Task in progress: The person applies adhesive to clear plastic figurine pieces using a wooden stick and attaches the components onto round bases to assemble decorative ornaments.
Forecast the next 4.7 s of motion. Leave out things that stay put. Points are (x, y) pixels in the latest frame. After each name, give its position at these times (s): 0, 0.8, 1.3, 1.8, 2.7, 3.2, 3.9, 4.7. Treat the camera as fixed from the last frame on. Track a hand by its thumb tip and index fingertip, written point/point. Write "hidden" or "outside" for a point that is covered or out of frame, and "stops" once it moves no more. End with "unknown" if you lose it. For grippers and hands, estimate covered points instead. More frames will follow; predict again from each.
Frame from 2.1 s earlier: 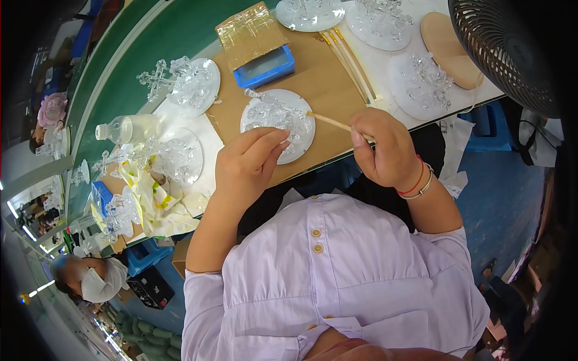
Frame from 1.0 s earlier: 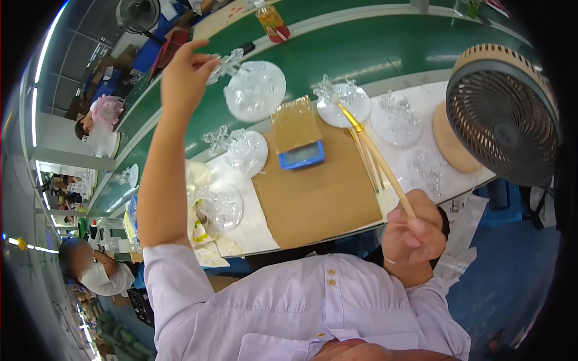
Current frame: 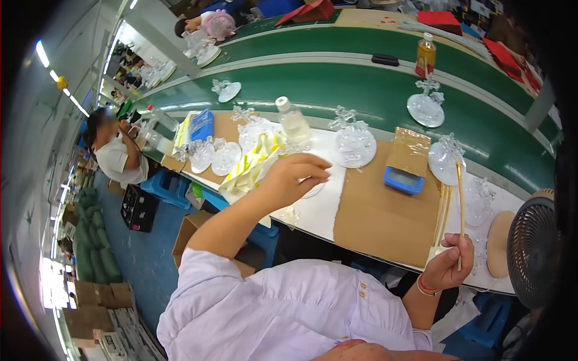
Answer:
wooden glue brush: (461, 213) hidden hidden hidden (427, 189) (422, 177) (432, 179) (390, 244)
clear cross ornament on round white base: (228, 90) (228, 90) (243, 86) (221, 51) (364, 210) (364, 202) stops
left hand: (327, 170)/(326, 170) (224, 82)/(217, 73) (245, 81)/(239, 77) (228, 46)/(226, 38) (359, 188)/(376, 176) (351, 192)/(352, 181) (356, 191)/(358, 183) (346, 192)/(349, 183)
right hand: (454, 253)/(465, 238) (424, 229)/(434, 212) (404, 181)/(409, 171) (430, 253)/(444, 234) (435, 189)/(439, 190) (428, 173)/(433, 175) (444, 173)/(445, 179) (393, 260)/(403, 257)

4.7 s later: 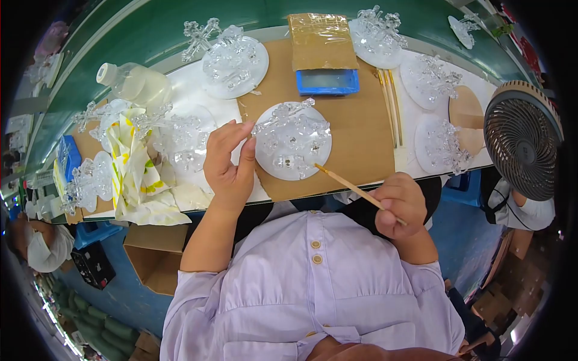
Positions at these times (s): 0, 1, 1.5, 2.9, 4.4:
wooden glue brush: (358, 191) (314, 164) (299, 161) (280, 169) (305, 150)
right hand: (375, 216)/(384, 203) (315, 201)/(329, 195) (319, 176)/(323, 168) (287, 199)/(298, 195) (315, 181)/(323, 178)

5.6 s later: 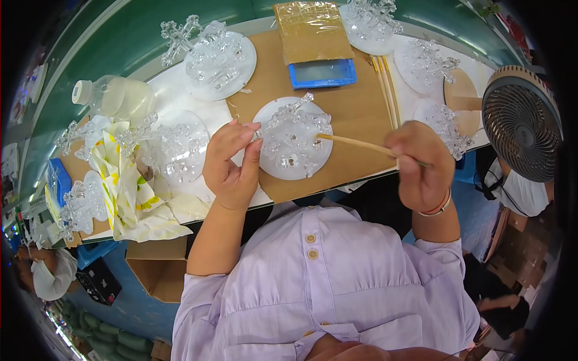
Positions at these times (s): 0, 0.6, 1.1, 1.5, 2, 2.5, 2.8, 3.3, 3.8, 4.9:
wooden glue brush: (368, 146) (375, 67) (376, 65) (413, 102) (371, 175) (347, 165) (333, 147) (340, 146) (346, 136) (376, 143)
right hand: (394, 160)/(396, 151) (398, 68)/(398, 64) (399, 63)/(397, 61) (475, 124)/(468, 117) (393, 189)/(398, 179) (361, 169)/(365, 167) (351, 163)/(357, 158) (352, 157)/(358, 151) (353, 145)/(357, 139) (385, 149)/(389, 146)

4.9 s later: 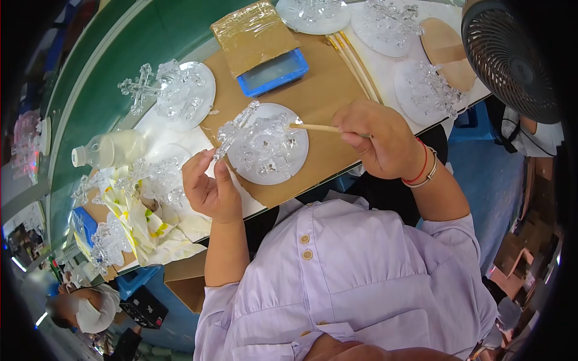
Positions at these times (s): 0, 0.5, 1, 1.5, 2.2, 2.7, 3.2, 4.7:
wooden glue brush: (329, 129) (342, 123) (360, 140) (356, 148) (347, 168) (336, 175) (336, 175) (357, 176)
clear cross ornament on round white base: (266, 143) (268, 142) (269, 143) (272, 146) (272, 147) (272, 150) (273, 152) (279, 156)
left hand: (220, 162)/(205, 157) (219, 162)/(202, 158) (220, 158)/(199, 152) (223, 162)/(199, 155) (227, 156)/(201, 148) (226, 162)/(200, 153) (229, 164)/(201, 153) (230, 157)/(231, 132)
right hand: (342, 132)/(345, 128) (358, 128)/(361, 123) (385, 152)/(385, 148) (374, 159)/(377, 157) (371, 177)/(370, 177) (362, 185)/(360, 186) (362, 185)/(361, 185) (374, 178)/(375, 177)

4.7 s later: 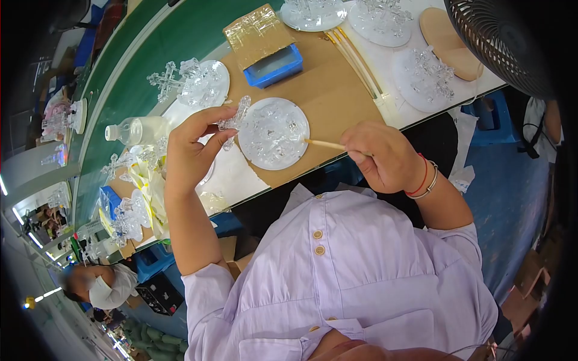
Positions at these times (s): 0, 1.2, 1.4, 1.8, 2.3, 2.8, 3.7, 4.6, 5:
wooden glue brush: (334, 145) (341, 134) (338, 128) (338, 142) (333, 153) (334, 147) (346, 141) (338, 146) (345, 142)
clear cross ornament on round white base: (272, 133) (274, 133) (274, 135) (275, 135) (275, 136) (273, 137) (278, 132) (284, 126) (281, 126)
left hand: (231, 132)/(231, 112) (236, 139)/(227, 120) (236, 143)/(225, 126) (236, 145)/(224, 129) (240, 146)/(225, 132) (242, 148)/(225, 134) (251, 145)/(232, 133) (263, 147)/(247, 131) (263, 148)/(249, 134)
right hand: (353, 148)/(352, 147) (357, 140)/(355, 136) (355, 132)/(354, 128) (352, 144)/(353, 142) (350, 156)/(350, 153) (349, 153)/(348, 149) (369, 149)/(367, 147) (357, 156)/(354, 153) (365, 146)/(363, 142)

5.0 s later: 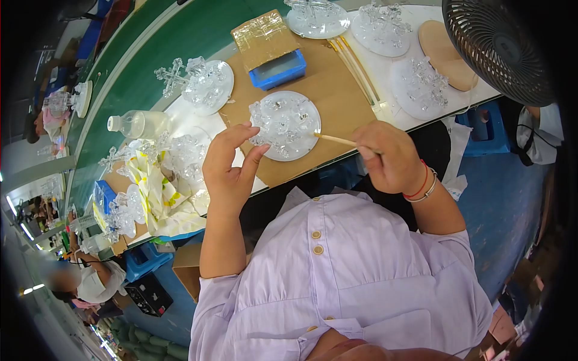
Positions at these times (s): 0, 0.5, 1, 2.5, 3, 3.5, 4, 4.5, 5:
wooden glue brush: (345, 142) (332, 50) (311, 54) (325, 106) (327, 113) (327, 114) (331, 118) (334, 126) (323, 141)
clear cross ornament on round white base: (284, 125) (262, 122) (258, 121) hidden (265, 120) (267, 122) (275, 124) stops
right hand: (364, 146)/(362, 142) (351, 46)/(354, 43) (325, 51)/(330, 48) (342, 102)/(342, 100) (341, 108)/(343, 107) (341, 116)/(343, 114) (349, 126)/(353, 124) (352, 137)/(355, 135) (341, 151)/(346, 148)

